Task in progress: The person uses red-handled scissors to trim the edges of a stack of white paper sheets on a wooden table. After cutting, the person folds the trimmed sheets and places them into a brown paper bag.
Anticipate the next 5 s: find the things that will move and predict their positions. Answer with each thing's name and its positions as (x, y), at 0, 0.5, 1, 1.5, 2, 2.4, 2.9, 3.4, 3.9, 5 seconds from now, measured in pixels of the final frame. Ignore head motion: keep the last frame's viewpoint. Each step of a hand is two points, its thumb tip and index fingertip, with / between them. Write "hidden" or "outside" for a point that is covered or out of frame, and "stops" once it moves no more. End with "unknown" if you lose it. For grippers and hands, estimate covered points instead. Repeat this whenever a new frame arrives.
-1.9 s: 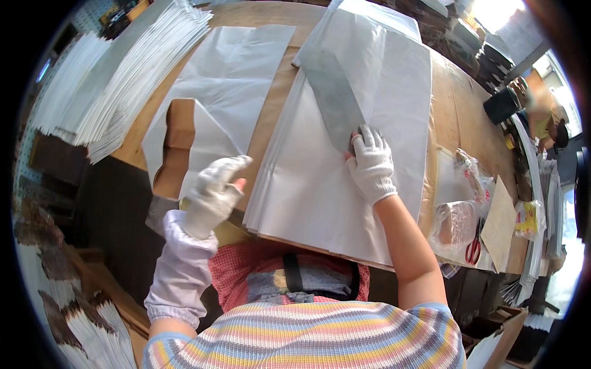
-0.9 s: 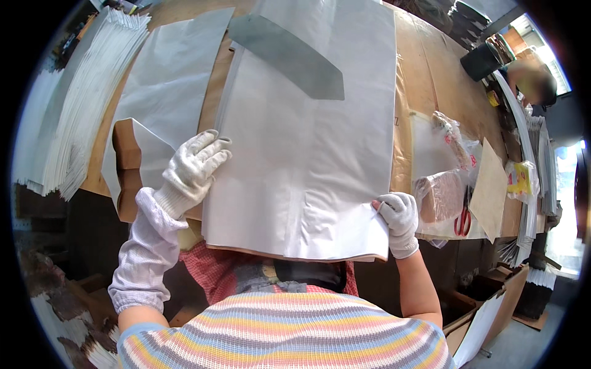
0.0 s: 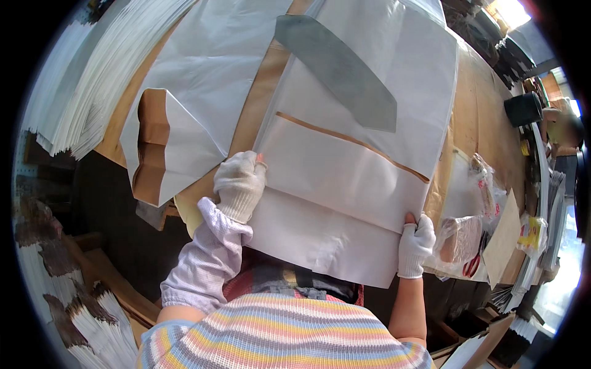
white paper bag with brown lining: (356, 125) (356, 127) (356, 130) (361, 127) (358, 136) (369, 128) (376, 144) (357, 161) (359, 148) (340, 141)
left hand: (261, 160)/(253, 162) (255, 159)/(250, 157) (288, 196)/(310, 150) (289, 176)/(305, 129) (292, 186)/(289, 133) (337, 180)/(339, 130) (322, 176)/(335, 129) (298, 263)/(304, 247) (344, 234)/(357, 211) (224, 176)/(267, 154)
right hand: (410, 218)/(412, 219) (363, 207)/(377, 177) (362, 209)/(380, 175) (387, 213)/(408, 185) (379, 217)/(404, 185) (387, 239)/(412, 217) (347, 249)/(361, 236) (427, 264)/(407, 221) (373, 236)/(395, 203) (318, 230)/(310, 215)

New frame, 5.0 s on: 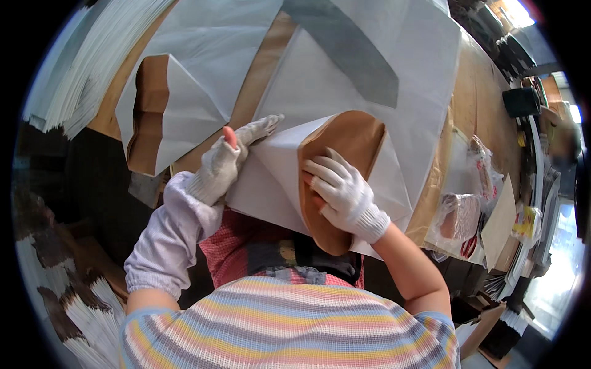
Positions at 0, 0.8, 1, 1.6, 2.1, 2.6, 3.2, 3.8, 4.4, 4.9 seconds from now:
grey metal template plate: (349, 48) (349, 48) (349, 48) (333, 43) (336, 184) (326, 179) (330, 178) (325, 179) (335, 160) (337, 167)
white paper bag with brown lining: (346, 111) (339, 107) (352, 107) (350, 110) (353, 107) (343, 107) (372, 117) (368, 118) (361, 108) (367, 96)
left hand: (229, 138)/(271, 122) (288, 180)/(290, 133) (290, 180)/(295, 131) (302, 192)/(322, 138) (289, 193)/(275, 143) (280, 203)/(287, 171) (269, 198)/(286, 171) (272, 204)/(291, 173) (289, 180)/(286, 166) (301, 162)/(322, 149)
right hand: (321, 201)/(314, 184) (330, 183)/(336, 173) (331, 135)/(338, 114) (350, 53)/(373, 37) (385, 187)/(388, 180) (371, 171)/(374, 167) (328, 207)/(341, 169) (331, 204)/(340, 171) (362, 212)/(378, 202) (362, 192)/(371, 175)

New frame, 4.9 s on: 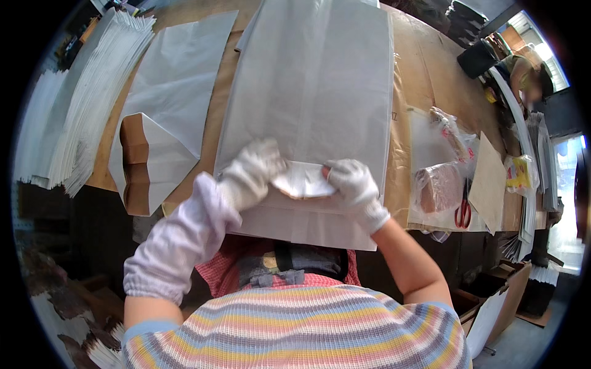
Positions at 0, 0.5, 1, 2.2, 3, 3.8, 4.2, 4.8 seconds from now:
grey metal template plate: (301, 176) (304, 182) (357, 96) (361, 112) stops
white paper bag with brown lining: (309, 106) (311, 102) (300, 103) (171, 101) stops
white paper bag with brown lining: hidden hidden hidden (306, 133) (308, 132) (310, 111) (305, 107) (311, 113)
left hand: (267, 179)/(283, 164) (258, 183)/(251, 148) (218, 172)/(218, 168) (202, 168)/(207, 145) (233, 176)/(239, 169) (235, 149)/(229, 154) (233, 145)/(226, 153) (278, 174)/(291, 137)
right hand: (329, 192)/(333, 174) (345, 193)/(354, 173) (373, 162)/(376, 144) (366, 193)/(384, 177) (372, 199)/(376, 199) (379, 177)/(381, 177) (371, 175)/(376, 154) (316, 177)/(323, 142)

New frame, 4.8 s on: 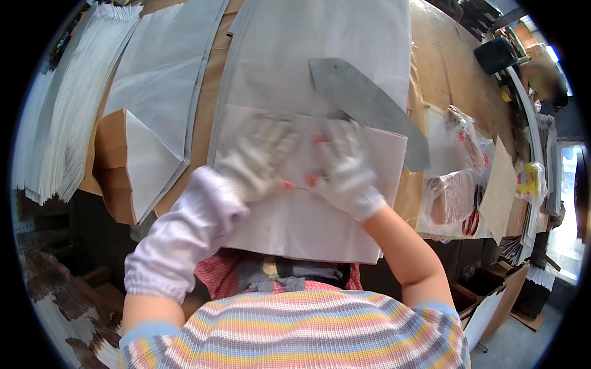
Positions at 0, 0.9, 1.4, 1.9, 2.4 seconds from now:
white paper bag with brown lining: (316, 106) (318, 111) (329, 113) (323, 136) (321, 126)
left hand: (277, 176)/(292, 136) (266, 214)/(276, 162) (290, 143)/(294, 135) (332, 233)/(351, 214) (310, 197)/(316, 169)
right hand: (320, 179)/(328, 140) (329, 230)/(356, 188) (335, 283)/(341, 249) (427, 213)/(389, 176) (351, 204)/(372, 165)

